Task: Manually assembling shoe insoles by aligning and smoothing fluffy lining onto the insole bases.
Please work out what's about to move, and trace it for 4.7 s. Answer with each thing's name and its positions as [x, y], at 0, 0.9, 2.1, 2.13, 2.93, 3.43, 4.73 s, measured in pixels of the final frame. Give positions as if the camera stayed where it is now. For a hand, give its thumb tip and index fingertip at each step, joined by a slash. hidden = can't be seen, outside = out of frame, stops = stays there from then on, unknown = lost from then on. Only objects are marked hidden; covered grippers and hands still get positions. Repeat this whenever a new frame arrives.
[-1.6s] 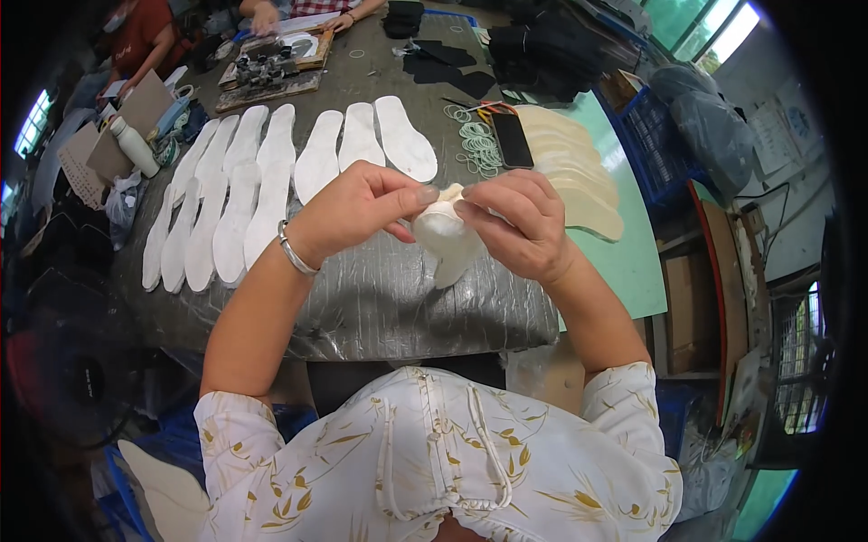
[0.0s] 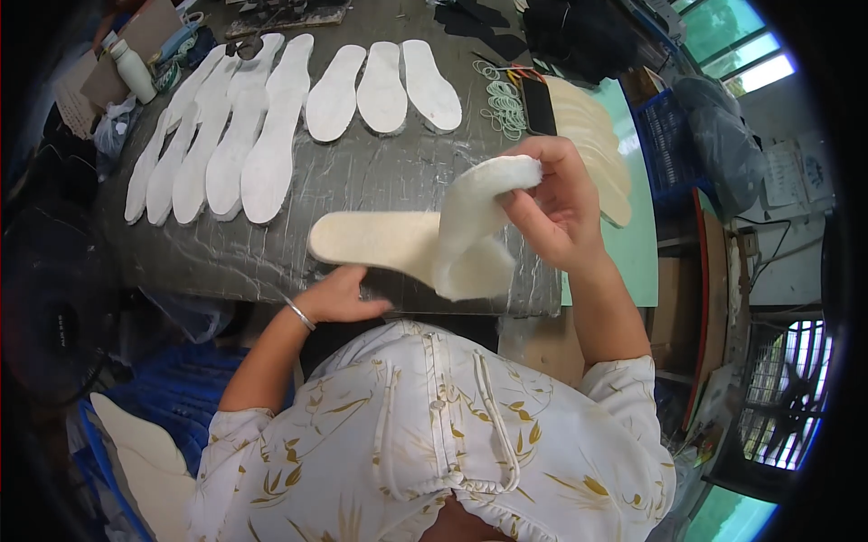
white fluffy insole lining: [468, 224] [519, 221] [529, 218] [529, 216] [552, 181] [555, 191] [508, 185]
beige insole base: [393, 244] [498, 172] [531, 168] [532, 164] [524, 167] [529, 165] hidden
left hand: [388, 290]/[393, 234] [463, 310]/[509, 221] [453, 285]/[506, 225] [454, 286]/[507, 224] [510, 227]/[516, 211] [505, 205]/[507, 193] [497, 207]/[507, 162]
right hand: [505, 197]/[513, 158] [550, 194]/[574, 122] [555, 186]/[593, 137] [554, 187]/[591, 137] [542, 198]/[584, 149] [525, 210]/[589, 168] [516, 195]/[556, 133]

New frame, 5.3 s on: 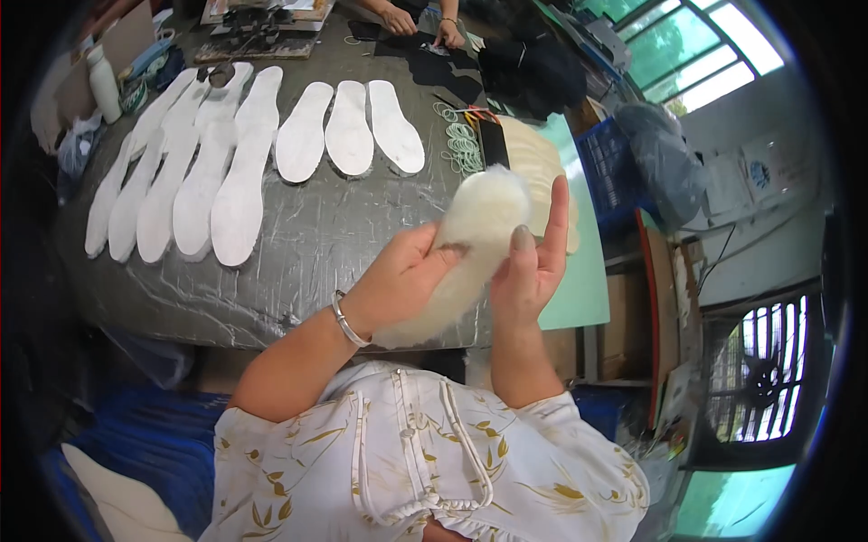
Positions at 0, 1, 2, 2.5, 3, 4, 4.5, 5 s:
white fluffy insole lining: [464, 255] [357, 201] [447, 227] [440, 247] [439, 256] [412, 238] [417, 226] [417, 253]
beige insole base: hidden [359, 198] [418, 176] [426, 221] [434, 227] [395, 219] [407, 208] [403, 232]
left hand: [461, 251]/[479, 243] [311, 200]/[354, 188] [402, 210]/[427, 194] [385, 242]/[375, 199] [367, 243]/[358, 216] [399, 292]/[385, 235] [393, 265]/[392, 213] [372, 231]/[356, 219]
right hand: [515, 234]/[558, 185] [395, 248]/[401, 229] [465, 213]/[471, 171] [485, 204]/[475, 197] [501, 224]/[494, 214] [416, 236]/[428, 205] [408, 260]/[408, 234] [429, 258]/[424, 247]

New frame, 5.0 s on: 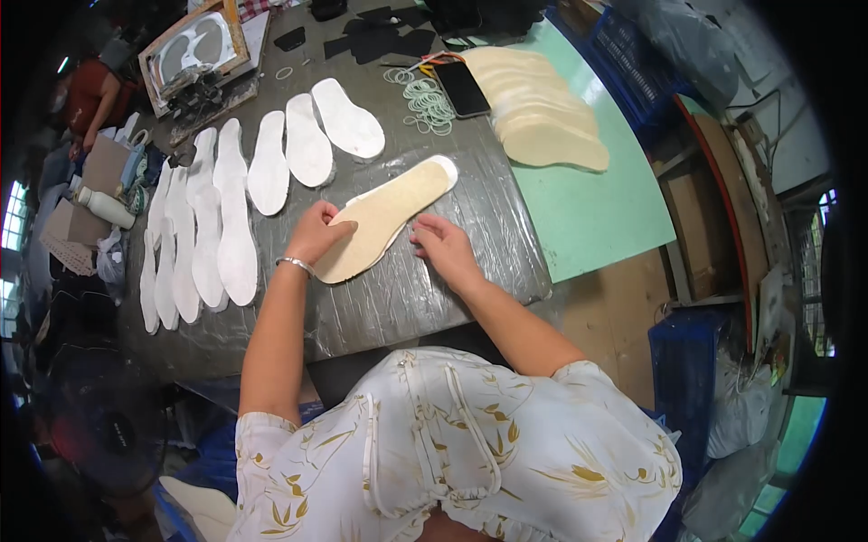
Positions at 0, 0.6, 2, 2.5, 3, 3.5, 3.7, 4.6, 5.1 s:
white fluffy insole lining: [403, 230] [372, 159] [430, 172] [416, 155] [412, 157] [398, 147] [414, 152] [382, 88] [384, 42]
beige insole base: [387, 214] [394, 169] [409, 171] [393, 152] [386, 158] [373, 150] [387, 154] [391, 48] outside
left hand: [352, 225]/[337, 219] [369, 242]/[372, 223] [366, 168]/[376, 168] [359, 160]/[370, 160] [351, 154]/[358, 156] [343, 143]/[351, 143] [344, 146]/[353, 147] [337, 154]/[347, 147] [424, 260]/[423, 245]
right hand: [418, 231]/[415, 220] [411, 155]/[409, 130] [421, 132]/[419, 125] [428, 124]/[423, 116] [402, 135]/[410, 112] [399, 123]/[407, 104] [402, 129]/[414, 112] [405, 63]/[405, 40] outside

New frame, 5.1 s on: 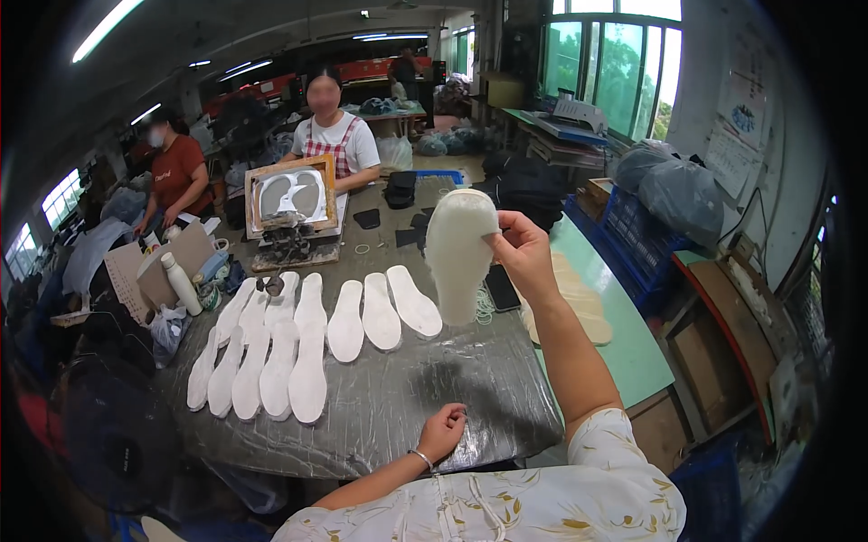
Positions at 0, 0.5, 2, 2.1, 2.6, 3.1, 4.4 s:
white fluffy insole lining: [458, 255] [462, 267] [475, 286] [484, 293] [446, 375] [446, 375] [476, 352]
beige insole base: [468, 191] hidden hidden [479, 242] [441, 358] [441, 358] [477, 368]
left hand: [463, 419]/[463, 408] [461, 421]/[463, 410] [463, 423]/[462, 413] [453, 414]/[452, 406] [396, 401]/[384, 380] [441, 407]/[431, 367] [443, 428]/[425, 401]
right hand: [487, 232]/[485, 221] [487, 239]/[485, 229] [498, 264]/[495, 251] [501, 282]/[498, 266] [445, 439]/[442, 434] [431, 381]/[439, 354] [516, 370]/[508, 356]

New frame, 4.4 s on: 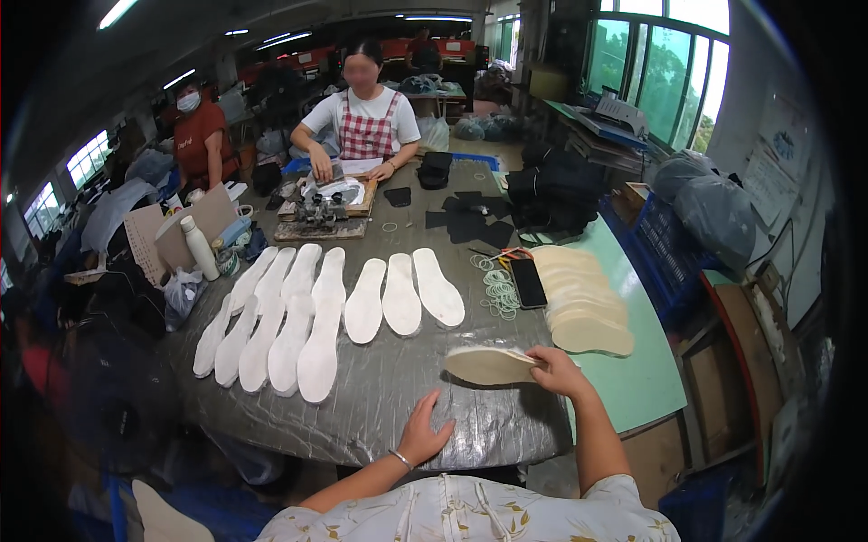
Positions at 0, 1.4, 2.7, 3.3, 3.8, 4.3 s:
white fluffy insole lining: [495, 350] [516, 355] [502, 386] [502, 361] [480, 389] [467, 388]
beige insole base: [494, 366] [514, 368] [500, 395] [500, 378] [485, 383] [464, 378]
left hand: [451, 423]/[436, 393] [449, 424]/[437, 395] [454, 419]/[440, 385] [454, 402]/[451, 404] [458, 407]/[445, 379] [453, 398]/[451, 378]
right hand: [533, 373]/[527, 357] [546, 377]/[543, 360] [533, 397]/[525, 378] [489, 413]/[496, 389] [488, 400]/[486, 384] [488, 386]/[486, 378]

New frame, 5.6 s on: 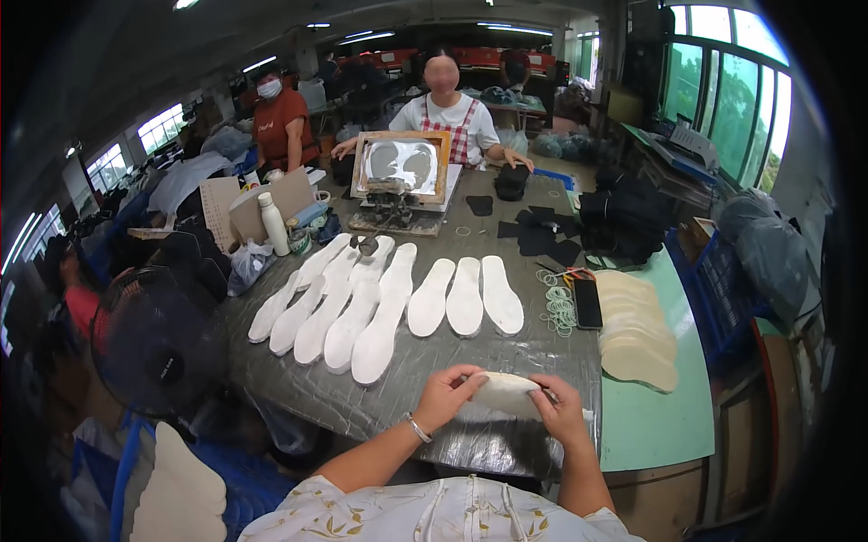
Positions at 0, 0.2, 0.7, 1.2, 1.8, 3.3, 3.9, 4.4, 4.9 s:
white fluffy insole lining: [509, 394] [508, 388] [505, 372] [509, 380] [484, 368] [544, 352] [499, 325] [543, 354] [557, 417]
beige insole base: [509, 378] hidden hidden hidden hidden hidden hidden hidden [546, 406]
left hand: [483, 380]/[483, 376] [473, 363]/[475, 361] [468, 352]/[468, 351] [484, 352]/[484, 347] [455, 350]/[456, 341] [492, 342]/[490, 341] [428, 326]/[428, 322] [483, 359]/[483, 352] [484, 437]/[501, 434]
right hand: [533, 395]/[532, 382] [545, 390]/[546, 373] [552, 389]/[559, 368] [550, 402]/[548, 393] [561, 386]/[561, 367] [558, 403]/[556, 401] [547, 408]/[545, 415] [547, 411]/[545, 405] [544, 428]/[535, 421]

